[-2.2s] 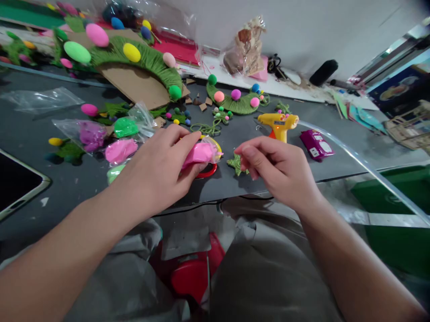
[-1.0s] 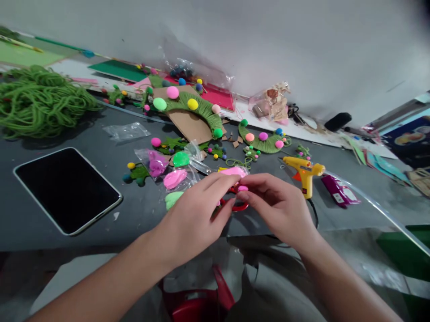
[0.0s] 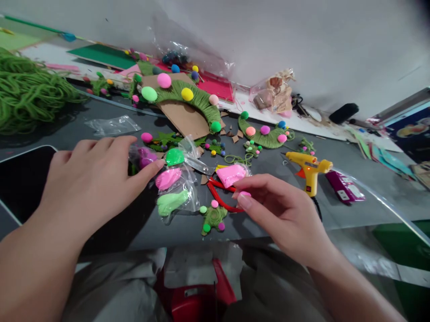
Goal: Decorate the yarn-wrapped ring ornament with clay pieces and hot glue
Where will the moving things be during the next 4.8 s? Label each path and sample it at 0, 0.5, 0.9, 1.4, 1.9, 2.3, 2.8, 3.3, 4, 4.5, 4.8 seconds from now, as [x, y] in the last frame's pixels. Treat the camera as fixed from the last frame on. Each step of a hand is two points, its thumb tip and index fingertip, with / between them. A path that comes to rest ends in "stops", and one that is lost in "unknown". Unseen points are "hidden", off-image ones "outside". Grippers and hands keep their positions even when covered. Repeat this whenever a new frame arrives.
bag of bright green clay: [177, 156] [178, 156] [203, 158] [234, 191] [239, 197] [241, 198] [244, 205] [247, 205] [250, 202] [231, 174] [220, 158]
small pink clay piece: [245, 194] [246, 196] hidden hidden hidden hidden [266, 209] [270, 207] [287, 198] [275, 199] [268, 199]
small green clay piece: hidden hidden hidden hidden hidden hidden hidden hidden [280, 194] [274, 187] [271, 184]
left hand: [162, 162]/[139, 144] [178, 157]/[176, 148] [201, 161]/[204, 152] [230, 194]/[235, 184] [233, 198]/[239, 187] [238, 200]/[247, 195] [245, 208]/[247, 200] [243, 207]/[253, 202] [237, 203]/[242, 199] unknown
right hand: [238, 198]/[233, 190] [240, 201]/[234, 192] [254, 188]/[249, 189] [261, 195]/[253, 191] [260, 201]/[252, 199] [259, 203]/[250, 208] [244, 220]/[249, 214] [245, 213]/[248, 207] [265, 196]/[268, 203] [268, 190]/[257, 182] [269, 178]/[260, 179]

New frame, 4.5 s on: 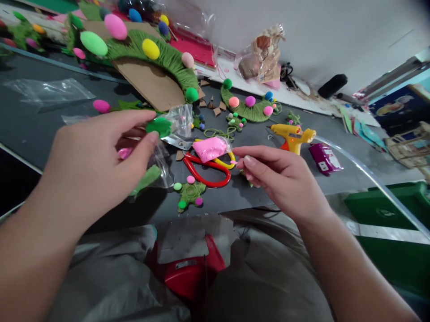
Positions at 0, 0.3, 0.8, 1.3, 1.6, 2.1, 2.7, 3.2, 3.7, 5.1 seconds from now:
bag of bright green clay: [198, 140] [183, 120] stops
small pink clay piece: [250, 167] [244, 168] [234, 179] [215, 169] [215, 174] [220, 172] [227, 176] [228, 176] [229, 176] [226, 181]
small green clay piece: [250, 155] [247, 152] [236, 161] hidden hidden hidden hidden hidden hidden hidden
right hand: [244, 159]/[233, 152] [245, 145]/[236, 148] [234, 150]/[223, 154] [241, 164]/[232, 154] [232, 180]/[231, 173] [230, 183]/[239, 179] [230, 193]/[228, 172] [234, 183]/[222, 184] [236, 178]/[230, 180] [233, 188]/[235, 183]

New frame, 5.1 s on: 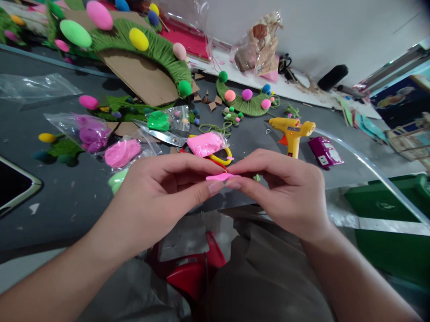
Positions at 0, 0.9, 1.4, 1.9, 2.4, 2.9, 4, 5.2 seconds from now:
small pink clay piece: [220, 177] [220, 174] [216, 176] [216, 176] [222, 179] [190, 174] [186, 183] [184, 181]
small green clay piece: hidden hidden [229, 169] [236, 165] [243, 161] [251, 157] [227, 183] [226, 176]
left hand: [223, 192]/[231, 173] [224, 182]/[226, 170] [225, 185]/[225, 172] [225, 185]/[225, 171] [226, 190]/[224, 177] [218, 175]/[211, 175] [228, 193]/[226, 197] [220, 174]/[212, 199]
right hand: [227, 184]/[229, 179] [231, 179]/[226, 166] [228, 180]/[226, 169] [228, 181]/[227, 169] [225, 186]/[220, 180] [251, 160]/[245, 150] [229, 189]/[223, 181] [234, 180]/[233, 176]

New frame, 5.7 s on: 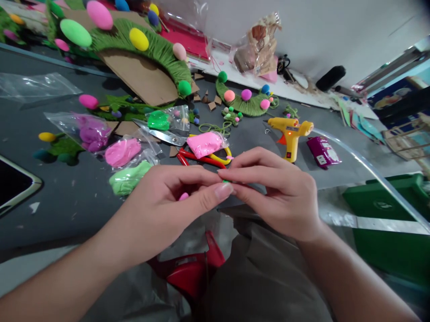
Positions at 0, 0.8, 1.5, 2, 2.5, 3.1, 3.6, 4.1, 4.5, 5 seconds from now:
small pink clay piece: [184, 197] [179, 194] hidden hidden hidden [179, 196] [180, 202] [189, 198] [201, 200] [225, 190]
left hand: [232, 190]/[232, 200] [229, 191]/[224, 203] [229, 185]/[233, 180] [226, 184]/[224, 196] [229, 183]/[228, 193] [231, 189]/[232, 193] [211, 153]/[224, 162] [204, 146]/[221, 148] [216, 166]/[228, 161] [232, 184]/[237, 168]
right hand: [227, 188]/[220, 178] [227, 193]/[220, 188] [229, 187]/[223, 174] [232, 182]/[227, 180] [229, 181]/[225, 179] [226, 184]/[219, 175] [249, 170]/[252, 195] [224, 195]/[210, 195] [205, 219]/[214, 221] [227, 196]/[227, 193]

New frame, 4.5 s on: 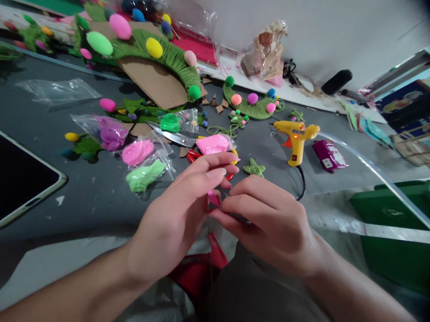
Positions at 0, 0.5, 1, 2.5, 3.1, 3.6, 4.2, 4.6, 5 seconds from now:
small pink clay piece: [213, 198] [235, 189] [237, 188] [225, 182] [223, 178] [222, 178] [210, 176] [207, 172] [215, 165]
left hand: [229, 166]/[239, 161] [243, 183]/[247, 169] [248, 199]/[243, 184] [237, 186]/[238, 178] [232, 182]/[231, 180] [230, 181]/[230, 179] [227, 178]/[220, 179] [225, 174]/[224, 166] [229, 169]/[228, 151]
right hand: [216, 215]/[224, 218] [236, 194]/[237, 191] [245, 195]/[239, 189] [256, 170]/[258, 175] [258, 166]/[249, 168] [254, 168]/[243, 171] [245, 171]/[240, 176] [246, 166]/[238, 162] [231, 189]/[231, 167]

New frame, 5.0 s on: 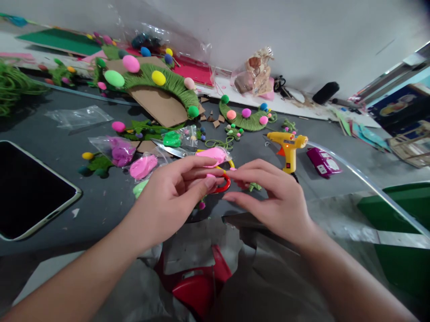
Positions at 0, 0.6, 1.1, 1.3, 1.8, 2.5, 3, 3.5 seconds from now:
bag of pink clay: [212, 156] [214, 157] [219, 158] [220, 155] stops
left hand: [223, 180]/[222, 164] [215, 164]/[211, 154] [207, 163]/[215, 149] [213, 163]/[215, 146] [214, 163]/[213, 147] [215, 161]/[215, 147] [211, 161]/[214, 146] [213, 160]/[219, 148]
right hand: [226, 198]/[224, 178] [241, 152]/[240, 153] [234, 155]/[232, 154] [238, 157]/[231, 153] [242, 164]/[224, 154] [238, 168]/[229, 154] [234, 166]/[237, 165] [239, 158]/[242, 164]

